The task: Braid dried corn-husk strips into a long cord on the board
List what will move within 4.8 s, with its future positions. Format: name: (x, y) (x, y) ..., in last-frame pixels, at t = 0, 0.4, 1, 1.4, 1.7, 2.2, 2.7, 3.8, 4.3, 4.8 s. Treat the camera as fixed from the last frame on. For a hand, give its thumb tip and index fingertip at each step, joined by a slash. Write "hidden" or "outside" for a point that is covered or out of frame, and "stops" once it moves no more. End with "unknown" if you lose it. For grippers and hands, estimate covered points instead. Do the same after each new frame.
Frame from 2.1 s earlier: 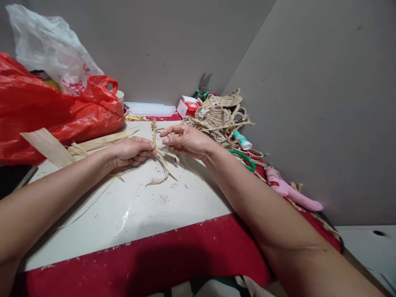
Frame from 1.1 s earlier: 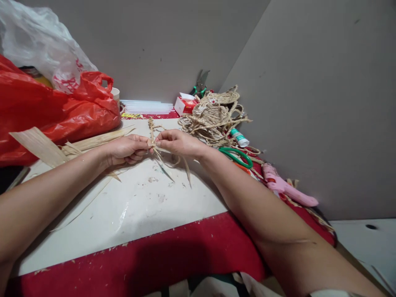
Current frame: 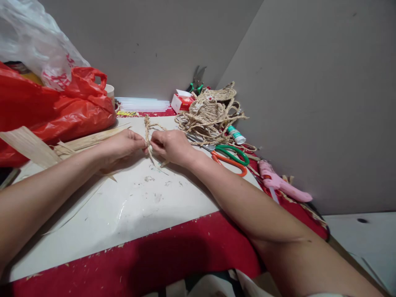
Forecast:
left hand: (148, 147)/(147, 151) (149, 149)/(143, 155) (149, 143)/(140, 146) (152, 144)/(146, 146) (154, 145)/(149, 148) (154, 145)/(151, 150) unknown
right hand: (152, 144)/(155, 148) (151, 145)/(150, 152) (147, 150)/(145, 146) (157, 129)/(163, 138) (149, 135)/(155, 146) (151, 137)/(159, 147) (152, 136)/(160, 149) (153, 142)/(159, 147) (153, 146)/(158, 149) (153, 146)/(158, 148)

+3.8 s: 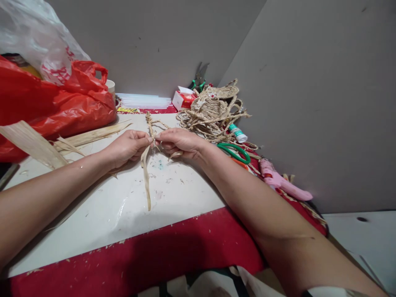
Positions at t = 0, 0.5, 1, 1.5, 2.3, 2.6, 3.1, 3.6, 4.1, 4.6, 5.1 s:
left hand: (156, 140)/(150, 147) (157, 148)/(152, 153) (156, 150)/(154, 157) (153, 143)/(152, 147) (155, 146)/(153, 148) (156, 146)/(152, 151) (155, 147)/(152, 151) (152, 146)/(145, 150) (157, 145)/(153, 148) (155, 146)/(149, 148) (156, 150)/(154, 153)
right hand: (154, 139)/(161, 144) (154, 143)/(160, 146) (154, 143)/(159, 145) (153, 143)/(158, 143) (156, 145)/(161, 147) (154, 150)/(164, 149) (157, 146)/(162, 154) (153, 150)/(152, 159) (151, 170)/(158, 176) (151, 141)/(156, 151) (154, 145)/(165, 149)

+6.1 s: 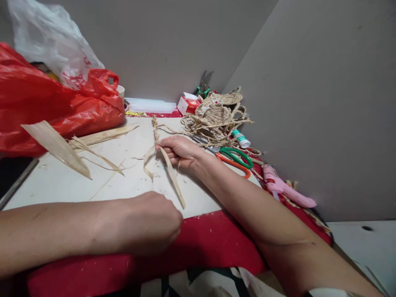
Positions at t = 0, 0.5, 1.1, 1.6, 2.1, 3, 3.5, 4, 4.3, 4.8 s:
dried corn-husk strip: (96, 153) (96, 153) (97, 163) (139, 182) (145, 176) (158, 175) (158, 171) (158, 176) stops
left hand: (170, 227)/(165, 231) (104, 135)/(89, 144) (102, 146)/(99, 144) (151, 154)/(144, 152) (156, 148)/(148, 146) (156, 147)/(149, 146) (156, 144)/(147, 147) (158, 145)/(151, 148) (156, 149)/(151, 148) (171, 134)/(161, 133)

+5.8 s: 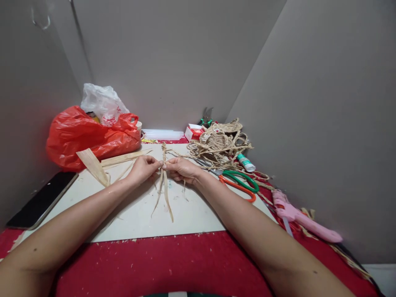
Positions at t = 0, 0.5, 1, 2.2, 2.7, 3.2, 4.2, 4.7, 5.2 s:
dried corn-husk strip: (160, 188) (160, 184) hidden (153, 178) (143, 185) hidden hidden hidden hidden
left hand: (165, 163)/(159, 169) (162, 160)/(157, 160) (161, 159)/(160, 162) (163, 167)/(160, 167) (165, 170)/(163, 166) (165, 168)/(162, 168) (167, 168)/(162, 172) (166, 168)/(161, 172) (163, 170)/(157, 171)
right hand: (162, 167)/(171, 168) (162, 166)/(168, 169) (163, 167)/(164, 171) (165, 165)/(167, 169) (164, 167)/(170, 169) (164, 167)/(169, 170) (162, 171)/(167, 176) (165, 165)/(169, 174) (161, 171)/(164, 178)

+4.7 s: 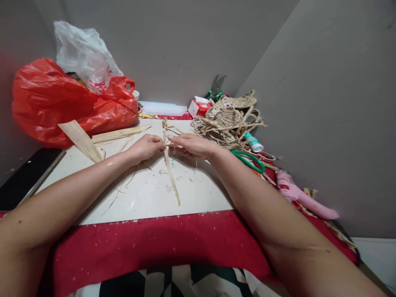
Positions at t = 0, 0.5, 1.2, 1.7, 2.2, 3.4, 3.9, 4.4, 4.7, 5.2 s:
left hand: (168, 146)/(162, 150) (164, 148)/(158, 149) (169, 146)/(163, 151) (167, 145)/(162, 150) (163, 148)/(164, 152) (158, 138)/(157, 143) (162, 146)/(163, 152) (166, 149)/(159, 153) (165, 150)/(161, 153) (165, 149)/(157, 152)
right hand: (166, 142)/(171, 153) (162, 149)/(165, 157) (160, 162)/(162, 165) (159, 139)/(165, 150) (162, 143)/(172, 151) (163, 146)/(165, 147) (165, 148)/(166, 151) (165, 150)/(167, 157) (168, 151)/(171, 157) (166, 154)/(166, 161)

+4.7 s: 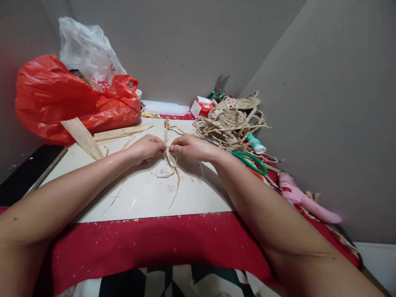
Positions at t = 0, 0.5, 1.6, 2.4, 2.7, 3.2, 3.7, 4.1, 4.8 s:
thin corn-husk strip: (128, 142) (128, 142) (128, 142) (128, 142) (128, 142) (128, 142) (127, 165) (151, 176) (166, 174)
left hand: (167, 149)/(163, 153) (167, 148)/(159, 151) (170, 147)/(169, 155) (164, 152)/(163, 157) (165, 159)/(165, 159) (140, 131)/(134, 135) (144, 139)/(142, 139) (160, 153)/(157, 155) (159, 148)/(157, 153)
right hand: (171, 150)/(173, 156) (168, 153)/(168, 161) (163, 142)/(171, 154) (164, 150)/(174, 152) (163, 151)/(175, 150) (161, 151)/(164, 154) (160, 150)/(161, 154) (160, 149)/(171, 151) (161, 148)/(169, 151)

